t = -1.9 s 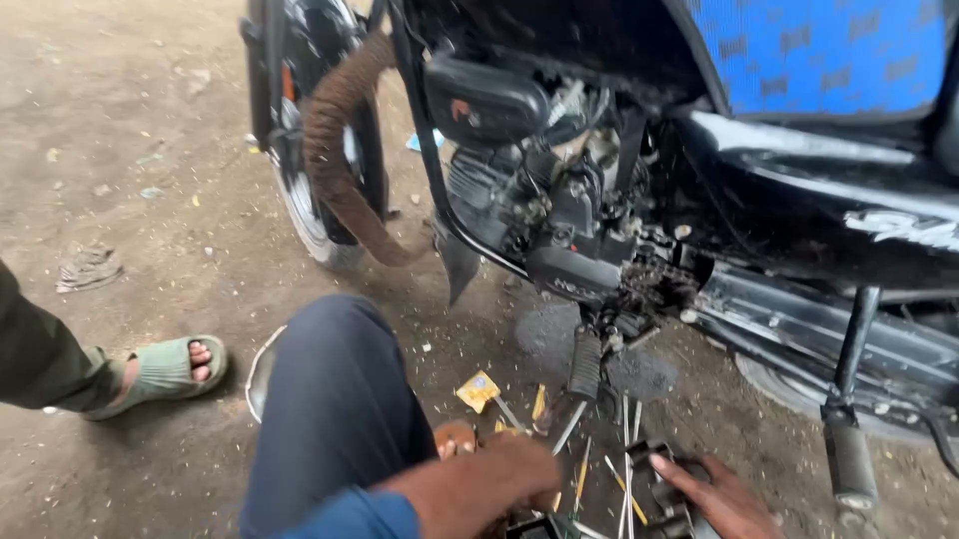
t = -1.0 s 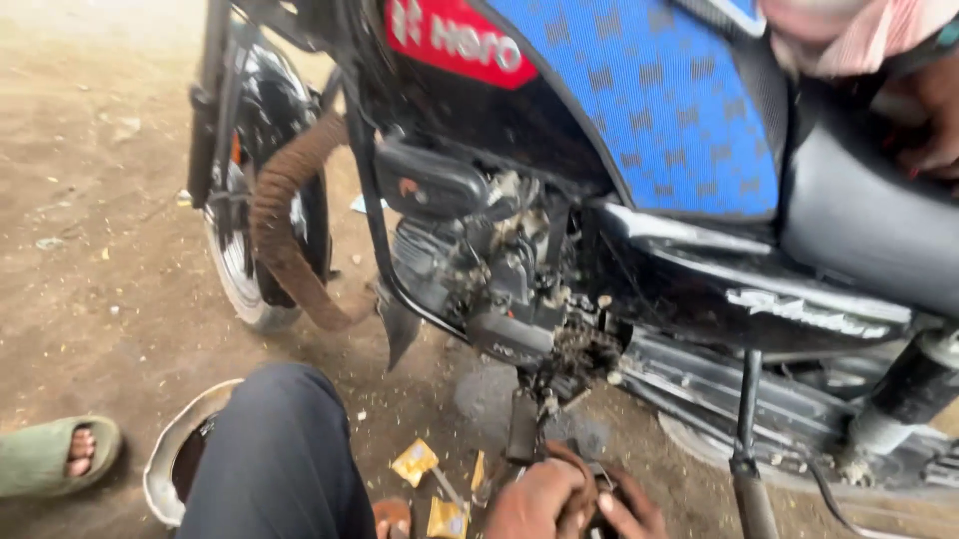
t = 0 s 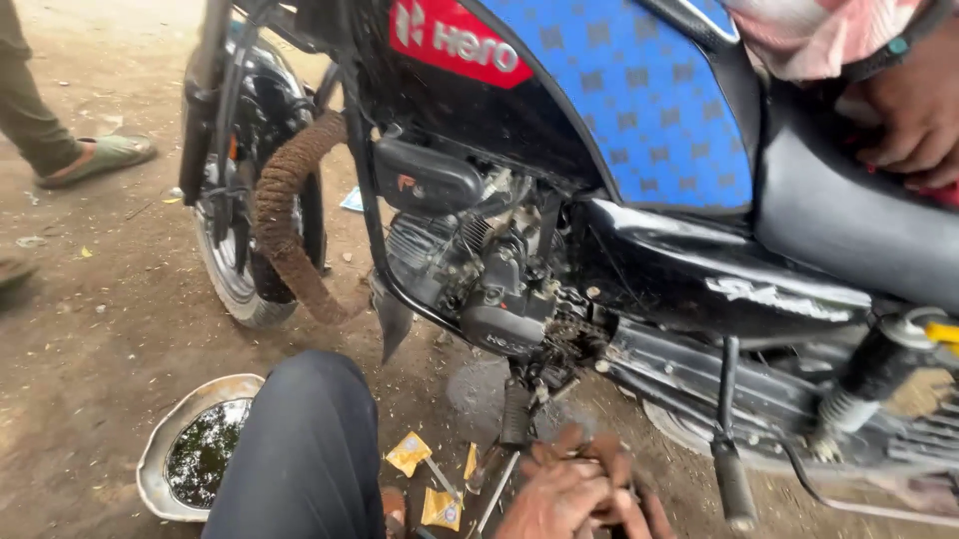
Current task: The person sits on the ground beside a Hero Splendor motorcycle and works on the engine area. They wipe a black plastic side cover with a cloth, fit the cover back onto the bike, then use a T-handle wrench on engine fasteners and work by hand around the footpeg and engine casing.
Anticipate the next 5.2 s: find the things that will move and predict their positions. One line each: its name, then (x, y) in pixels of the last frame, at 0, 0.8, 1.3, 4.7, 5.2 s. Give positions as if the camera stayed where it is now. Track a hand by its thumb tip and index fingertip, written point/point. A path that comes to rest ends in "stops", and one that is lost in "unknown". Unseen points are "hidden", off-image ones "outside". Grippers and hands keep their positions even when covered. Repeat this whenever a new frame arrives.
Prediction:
black plastic side cover: (617, 517) (594, 483) (580, 464) hidden hidden
brown cloth rag: (584, 449) (544, 504) (565, 479) (518, 480) (531, 457)
left hand: (579, 492)/(592, 472) (535, 514)/(544, 508) (562, 478)/(557, 456) (525, 439)/(520, 435) (519, 447)/(519, 435)
right hand: (625, 490)/(624, 467) (617, 470)/(624, 464) (634, 454)/(592, 464) unknown

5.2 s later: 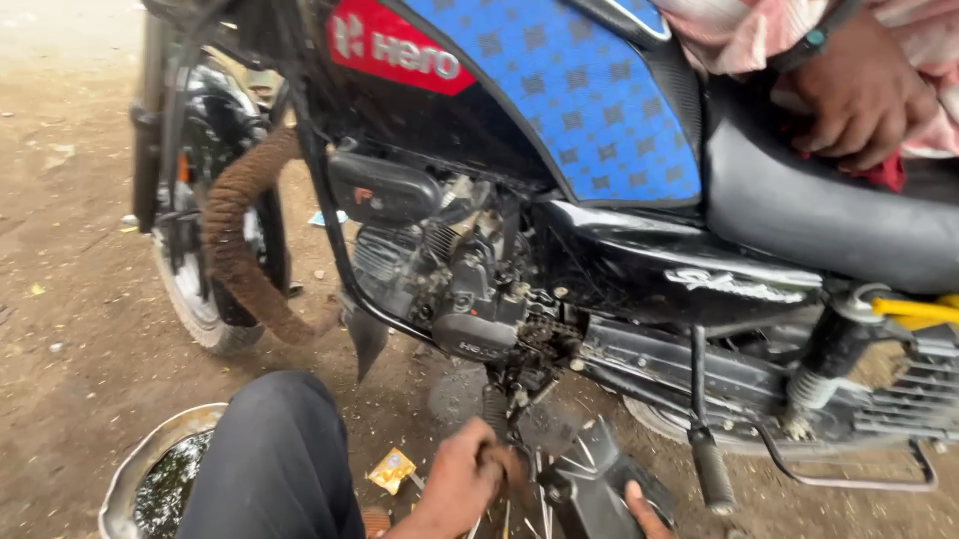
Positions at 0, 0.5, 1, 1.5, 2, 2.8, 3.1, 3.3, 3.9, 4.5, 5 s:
black plastic side cover: hidden (592, 461) (496, 467) (584, 468) (566, 492) (542, 525) (509, 502) (525, 496) (515, 473) (558, 495) (593, 491)
brown cloth rag: (506, 467) (545, 470) (583, 473) (560, 493) (542, 501) (508, 491) (471, 393) (490, 445) (515, 423) (507, 404) (494, 459)

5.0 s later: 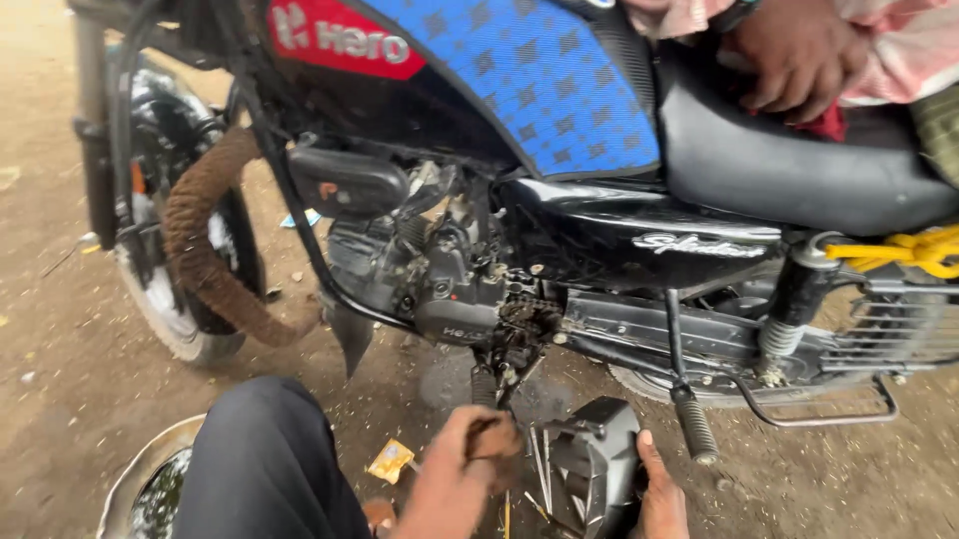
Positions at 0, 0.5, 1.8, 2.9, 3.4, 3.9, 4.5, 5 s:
black plastic side cover: (595, 467) (610, 470) (589, 462) (546, 446) (575, 440) (549, 436) (506, 414) (453, 381)
brown cloth rag: (493, 445) (479, 486) (536, 472) (469, 452) hidden hidden outside (542, 469)
left hand: (485, 470)/(500, 428) (479, 502)/(495, 465) (550, 482)/(538, 439) (480, 441)/(490, 427) unknown
right hand: (644, 441)/(630, 445) (650, 438)/(616, 437) (635, 446)/(624, 438) (579, 438)/(579, 442) (561, 455)/(577, 443) (564, 452)/(568, 447) (520, 527)/(516, 502) (560, 461)/(555, 460)

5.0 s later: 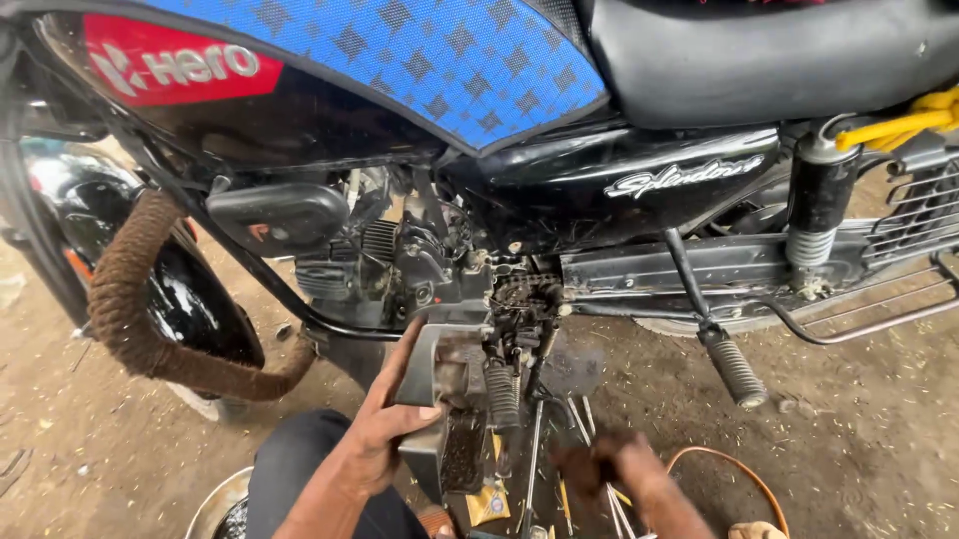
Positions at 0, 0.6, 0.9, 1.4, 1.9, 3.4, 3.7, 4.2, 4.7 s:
black plastic side cover: (447, 410) (520, 431) (537, 441) (532, 449) (539, 439) (524, 440) (508, 446) (538, 461) (526, 428)
brown cloth rag: (584, 466) (566, 468) (539, 485) (537, 511) (549, 479) outside (600, 479) (553, 468) (536, 484)
left hand: (425, 414)/(425, 322) (493, 473)/(484, 337) (511, 485)/(508, 356) (506, 488)/(514, 360) (508, 472)/(516, 358) (506, 471)/(507, 368) (474, 453)/(502, 352) (506, 475)/(530, 382) (495, 452)/(503, 362)
right hand: (602, 452)/(598, 452) (579, 414)/(579, 410) (542, 475)/(537, 462) (554, 480)/(565, 448) (522, 504)/(520, 480) (530, 537)/outside (602, 475)/(631, 478) (540, 502)/(532, 480) outside/(505, 476)

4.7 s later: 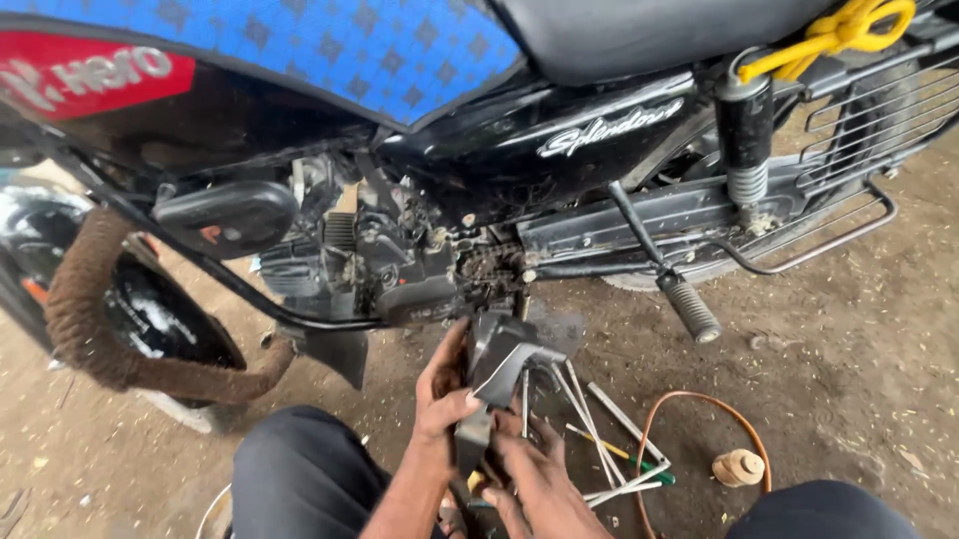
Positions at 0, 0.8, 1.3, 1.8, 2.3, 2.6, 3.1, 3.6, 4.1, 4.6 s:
black plastic side cover: (498, 382) (485, 381) (485, 391) (485, 385) (477, 393) (516, 399) (509, 407) (530, 419) (477, 421) (466, 425)
brown cloth rag: (517, 434) (535, 437) (533, 416) (534, 417) (535, 418) (535, 418) (553, 412) (573, 423) (561, 423) (500, 458)
left hand: (467, 406)/(473, 325) (466, 397)/(460, 317) (452, 410)/(462, 329) (449, 404)/(461, 327) (439, 395)/(460, 335) (467, 423)/(491, 344) (501, 415)/(504, 347) (530, 448)/(492, 373) (469, 443)/(448, 363) (459, 445)/(458, 361)
right hand: (490, 489)/(487, 431) (517, 455)/(519, 413) (512, 472)/(510, 438) unknown

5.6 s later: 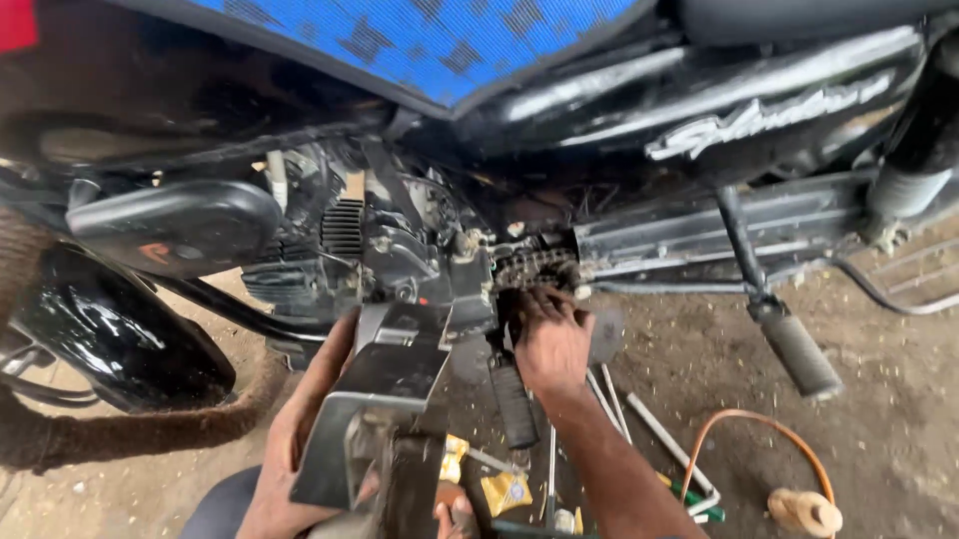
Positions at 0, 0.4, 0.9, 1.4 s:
black plastic side cover: (382, 419) (337, 429) (334, 420) (340, 425)
brown cloth rag: (532, 304) (521, 314) (552, 322) (532, 320)
left hand: (380, 469)/(346, 322) (321, 387)/(367, 336) (336, 324)/(397, 327) (317, 318)/(380, 320)
right hand: (526, 324)/(523, 298) (532, 321)/(523, 307) (501, 331)/(504, 305) (496, 352)/(498, 328)

